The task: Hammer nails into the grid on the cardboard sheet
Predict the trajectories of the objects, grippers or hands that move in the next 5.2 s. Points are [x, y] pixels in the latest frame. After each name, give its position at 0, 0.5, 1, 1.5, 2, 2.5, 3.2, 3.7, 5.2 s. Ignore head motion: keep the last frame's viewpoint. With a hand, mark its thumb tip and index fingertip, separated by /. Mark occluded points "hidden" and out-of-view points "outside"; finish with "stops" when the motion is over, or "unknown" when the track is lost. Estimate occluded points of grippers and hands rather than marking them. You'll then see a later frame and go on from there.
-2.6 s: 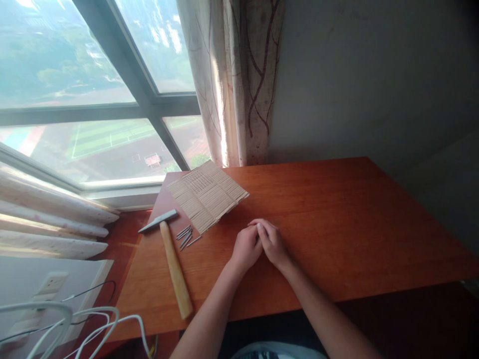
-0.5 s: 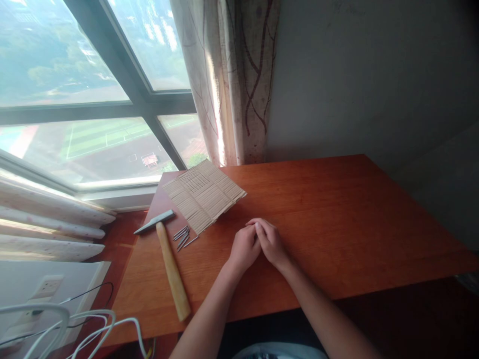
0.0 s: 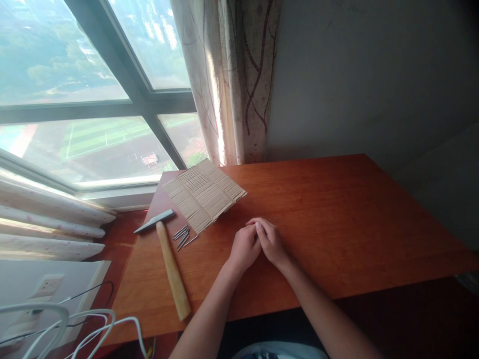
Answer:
wooden-handled hammer: [168, 258] [168, 258] [168, 258] [168, 258] [168, 258] [168, 258] [168, 258] [168, 261] [294, 241]
left hand: [261, 232]/[263, 239] [261, 233]/[263, 239] [261, 232]/[263, 239] [261, 233]/[262, 240] [261, 233]/[263, 239] [261, 232]/[263, 238] [196, 258]/[197, 252] [176, 259]/[164, 252] [282, 267]/[278, 245]
right hand: [257, 223]/[247, 223] [257, 223]/[247, 224] [257, 223]/[247, 226] [257, 223]/[247, 225] [257, 223]/[247, 224] [257, 222]/[247, 224] [255, 223]/[250, 226] [255, 223]/[250, 227] [283, 212]/[285, 222]

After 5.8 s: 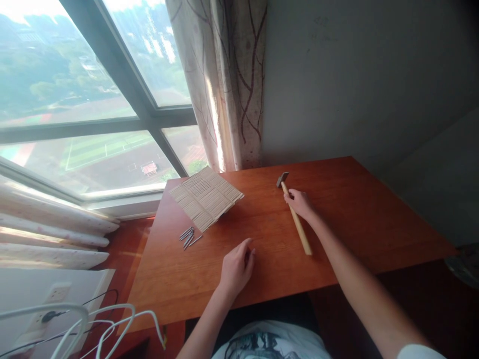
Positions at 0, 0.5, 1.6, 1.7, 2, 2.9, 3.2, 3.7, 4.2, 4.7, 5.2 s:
wooden-handled hammer: [294, 212] [292, 212] [286, 203] stops
cardboard sheet with grid: [206, 197] [206, 197] [206, 197] [207, 197] [207, 196] [247, 216] [247, 217] [249, 220] [253, 223] stops
left hand: [252, 253]/[254, 242] [251, 253]/[253, 242] [207, 204]/[206, 199] [206, 202]/[204, 197] [209, 203]/[206, 195] [244, 227]/[248, 214] [244, 228]/[248, 214] [234, 225]/[237, 211] [190, 238]/[191, 235] [189, 236]/[187, 231] [189, 234]/[190, 235]
right hand: [285, 194]/[289, 200] [283, 195]/[287, 200] [264, 225]/[257, 225] [264, 225]/[257, 225] [265, 225]/[257, 224] [258, 222]/[251, 211] [258, 225]/[252, 213] [270, 216]/[264, 206] [288, 207]/[289, 199] stops

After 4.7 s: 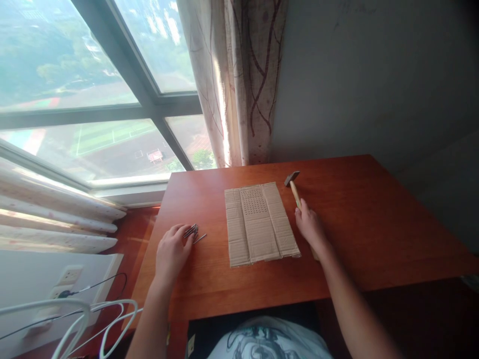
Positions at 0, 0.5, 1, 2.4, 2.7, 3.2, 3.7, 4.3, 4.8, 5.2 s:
bunch of steel nails: [192, 232] [193, 233] [193, 233] [192, 232] [194, 231] [206, 227] [208, 225] stops
left hand: [193, 233]/[191, 228] [193, 231]/[194, 232] [190, 236]/[190, 236] [191, 238]/[190, 230] [194, 236]/[195, 231] [206, 231]/[208, 227] [215, 220]/[214, 211] [213, 220]/[213, 212] [213, 213]/[214, 207] [211, 215]/[212, 209]

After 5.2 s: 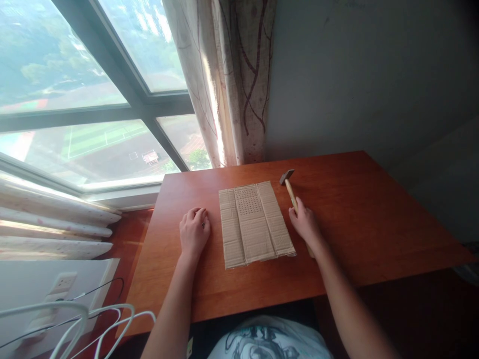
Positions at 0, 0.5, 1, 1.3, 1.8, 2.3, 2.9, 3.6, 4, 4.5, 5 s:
wooden-handled hammer: [296, 206] [296, 206] [296, 207] [296, 207] [296, 207] [296, 206] [296, 207] [294, 206] [295, 206] [295, 206] [311, 209]
single steel nail: hidden hidden hidden hidden hidden hidden [214, 219] [258, 208] stops
left hand: [206, 217]/[207, 210] [207, 221]/[206, 214] [207, 225]/[206, 218] [206, 225]/[205, 217] [197, 232]/[198, 226] [200, 236]/[198, 238] [213, 223]/[209, 220] [258, 210]/[258, 211] [258, 211]/[259, 211] [259, 213]/[262, 212] [258, 213]/[263, 212]
right hand: [292, 209]/[295, 198] [292, 209]/[295, 198] [292, 209]/[295, 198] [292, 209]/[295, 199] [292, 209]/[295, 198] [292, 209]/[295, 198] [292, 209]/[295, 198] [291, 209]/[295, 198] [292, 209]/[295, 198] [293, 206]/[293, 201] [307, 207]/[307, 215]

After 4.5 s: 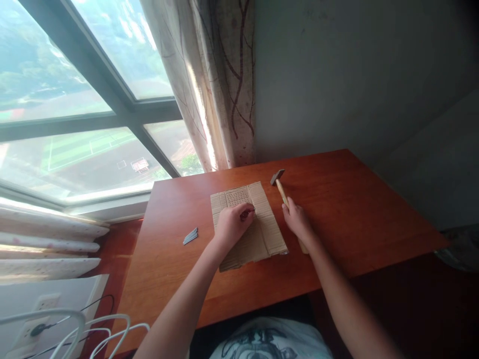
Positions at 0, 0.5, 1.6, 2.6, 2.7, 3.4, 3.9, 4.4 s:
wooden-handled hammer: [287, 205] [300, 207] [291, 220] [288, 224] [289, 224] [309, 212] [320, 200] [318, 207]
left hand: [250, 214]/[254, 214] [249, 215]/[255, 214] [249, 216]/[254, 216] [250, 216]/[252, 211] [250, 216]/[252, 212] [248, 216]/[254, 208] [188, 235]/[190, 236] [192, 240]/[191, 244]
right hand: [284, 206]/[284, 201] [296, 206]/[297, 214] [294, 229]/[292, 233] [290, 232]/[290, 237] [291, 231]/[290, 236] [302, 217]/[302, 223] [306, 203]/[305, 218] [304, 209]/[304, 218]

